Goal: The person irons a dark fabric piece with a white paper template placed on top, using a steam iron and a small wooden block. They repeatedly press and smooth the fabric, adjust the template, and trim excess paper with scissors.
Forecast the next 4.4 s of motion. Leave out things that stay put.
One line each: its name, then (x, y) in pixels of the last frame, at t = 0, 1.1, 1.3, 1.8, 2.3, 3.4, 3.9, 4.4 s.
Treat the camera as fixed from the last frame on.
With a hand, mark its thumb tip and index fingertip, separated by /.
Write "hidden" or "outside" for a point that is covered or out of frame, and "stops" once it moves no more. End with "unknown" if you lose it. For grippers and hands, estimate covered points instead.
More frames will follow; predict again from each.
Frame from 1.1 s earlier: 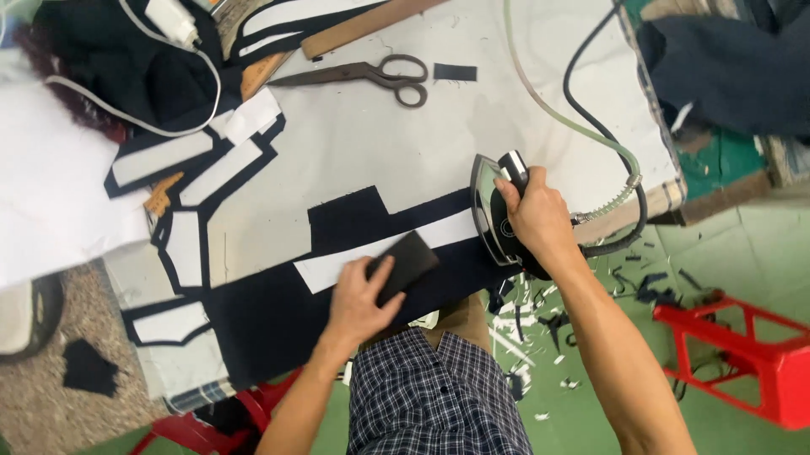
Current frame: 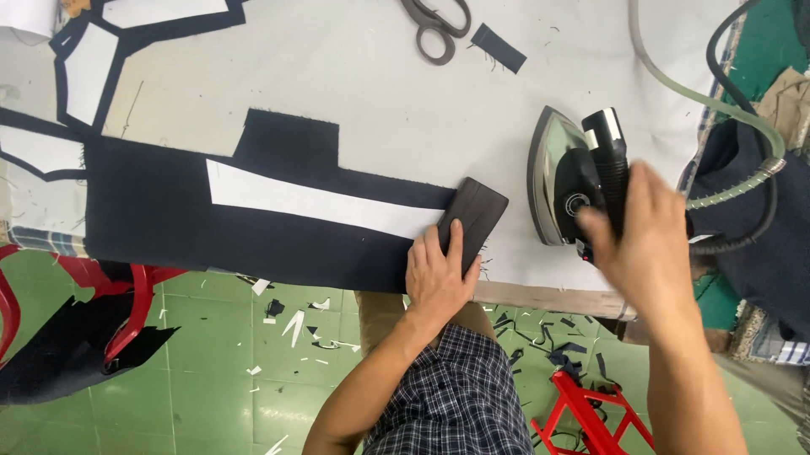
steam iron: (582, 181) (574, 182) (575, 181) (525, 205) (398, 222) (400, 226) stops
dark wooden block: (466, 224) (416, 111) (406, 95) (395, 104) stops
left hand: (478, 255)/(455, 223) (418, 154)/(397, 105) (416, 142)/(392, 88) (285, 226)/(261, 186) (305, 233)/(283, 190) (230, 228)/(190, 192) (210, 229)/(164, 195) (272, 241)/(239, 200)
right hand: (584, 216)/(636, 163) (572, 237)/(620, 200) (596, 249)/(625, 198) (525, 212)/(547, 155) (381, 256)/(393, 209) (380, 246)/(402, 214) (378, 246)/(392, 205) (377, 250)/(384, 207)

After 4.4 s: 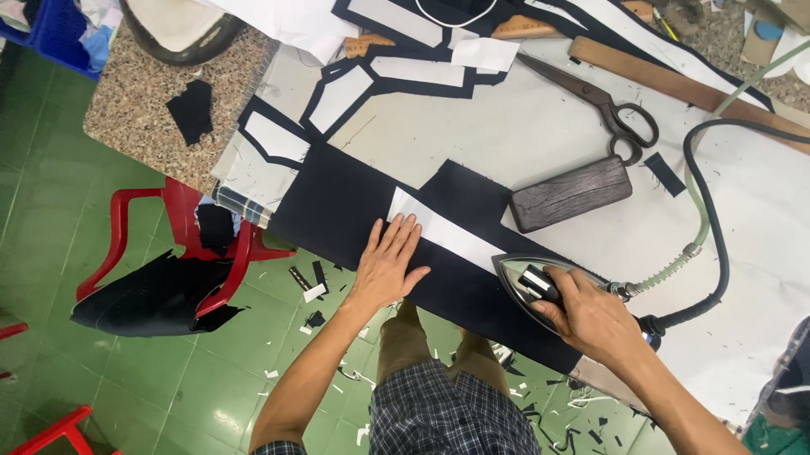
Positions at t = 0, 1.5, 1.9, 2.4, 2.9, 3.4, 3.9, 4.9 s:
steam iron: (554, 291) (512, 264) (523, 268) (527, 271) (522, 271) (519, 270) (571, 296) (497, 250)
dark wooden block: (571, 193) (571, 193) (586, 190) (589, 144) (583, 138) stops
left hand: (433, 267)/(421, 226) (420, 240)/(410, 202) (558, 234)/(582, 211) (528, 160)/(574, 164) (399, 184)/(398, 159) (430, 266)/(419, 228) (455, 273)/(447, 229) (404, 243)/(383, 207)
right hand: (536, 305)/(546, 271) (483, 280)/(503, 258) (482, 281)/(501, 262) (481, 279)/(501, 261) (479, 285)/(499, 259) (486, 283)/(501, 259) (550, 311)/(562, 287) (476, 264)/(490, 238)

